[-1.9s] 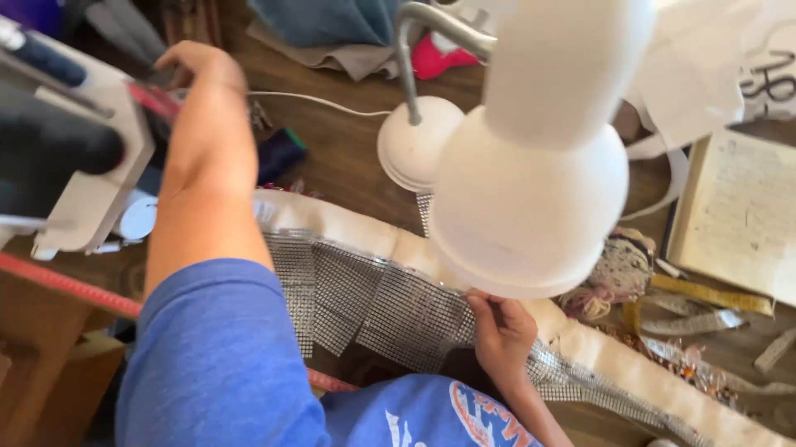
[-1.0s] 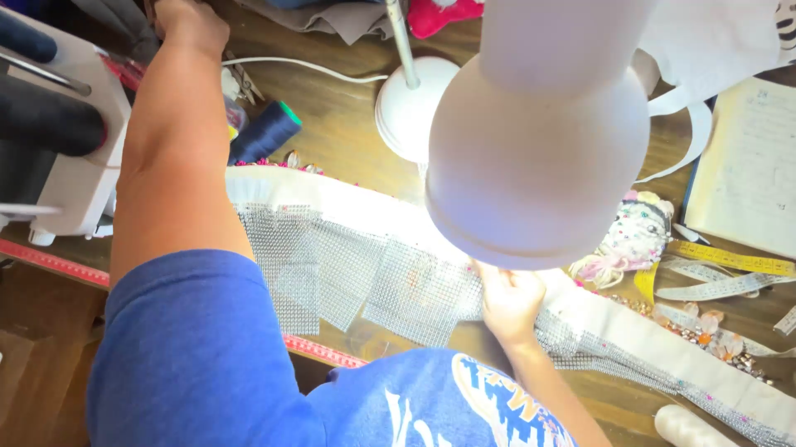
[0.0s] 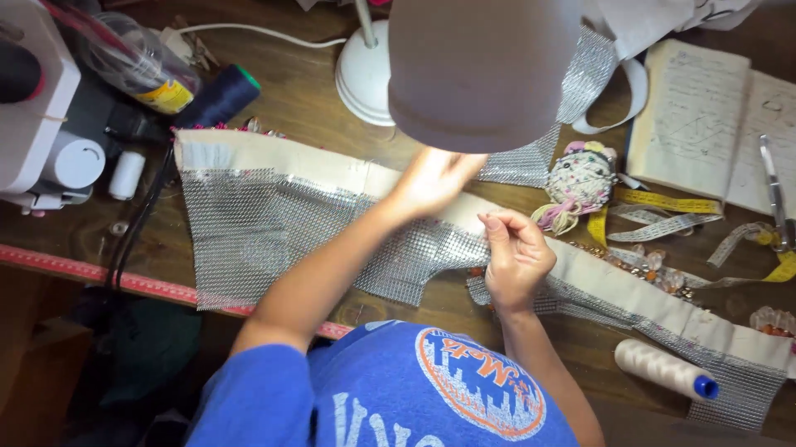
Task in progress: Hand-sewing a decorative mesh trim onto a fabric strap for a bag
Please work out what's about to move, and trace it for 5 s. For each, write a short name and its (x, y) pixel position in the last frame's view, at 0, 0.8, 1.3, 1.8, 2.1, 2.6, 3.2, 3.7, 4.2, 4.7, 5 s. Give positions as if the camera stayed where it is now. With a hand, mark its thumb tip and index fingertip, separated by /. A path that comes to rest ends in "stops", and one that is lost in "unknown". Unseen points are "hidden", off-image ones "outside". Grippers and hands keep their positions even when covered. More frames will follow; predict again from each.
white desk lamp: (483, 68) (500, 105) stops
left hand: (477, 187)/(487, 187) (429, 224)/(435, 218) (421, 225)/(428, 219) stops
right hand: (488, 215)/(485, 218) (440, 220)/(438, 222) (434, 227)/(431, 224) (430, 225)/(428, 221) (424, 222)/(422, 222) (420, 224)/(420, 228) (421, 225)/(420, 230) stops

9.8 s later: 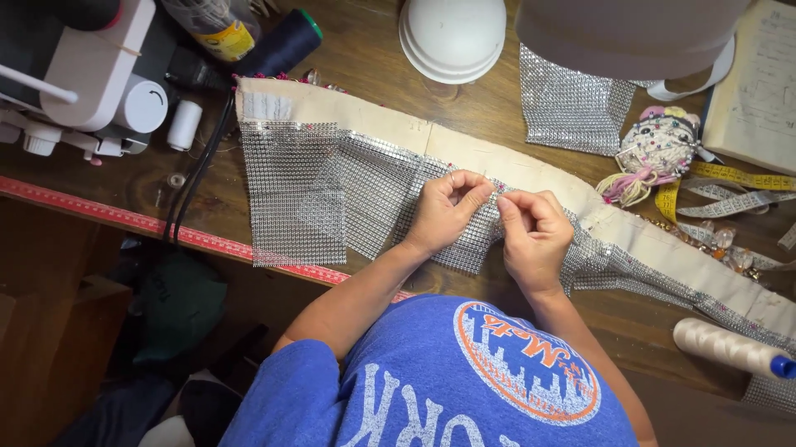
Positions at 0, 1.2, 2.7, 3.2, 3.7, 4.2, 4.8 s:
sewing needle: (489, 180) (495, 187) (494, 187) (498, 187) hidden hidden (683, 308)
left hand: (491, 186)/(494, 186) (495, 197)/(497, 188) (494, 197)/(497, 189) (496, 196)/(498, 186) (550, 232)/(560, 229) (632, 310)/(630, 314) (676, 306)/(675, 312)
right hand: (502, 198)/(502, 197) (498, 193)/(500, 195) (500, 191)/(501, 194) (506, 193)/(505, 194) (566, 225)/(561, 227) (647, 305)/(640, 305) outside

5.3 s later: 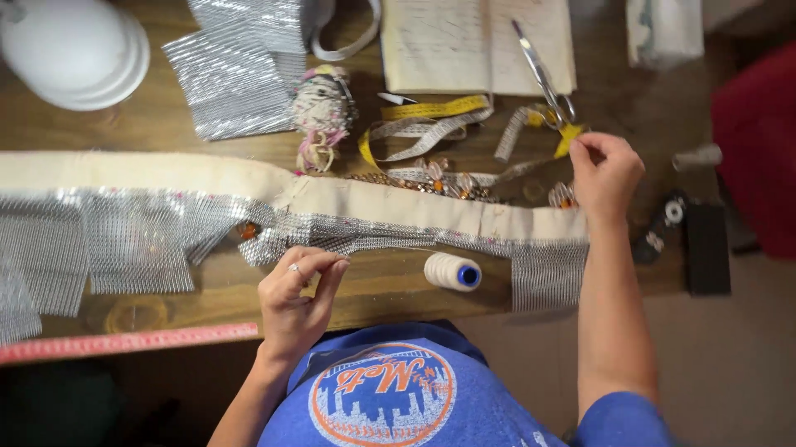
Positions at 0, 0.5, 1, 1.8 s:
sewing needle: (347, 256) (270, 232) (190, 207) (156, 183)
metal scissors: (546, 81) (545, 55) (461, 173) (233, 200)
left hand: (340, 262)/(339, 262) (279, 251)/(282, 251) (199, 218)/(204, 216) (162, 196)/(172, 194)
right hand: (578, 143)/(578, 138) (555, 79)/(558, 72) (482, 218)/(458, 173) (253, 256)/(266, 228)

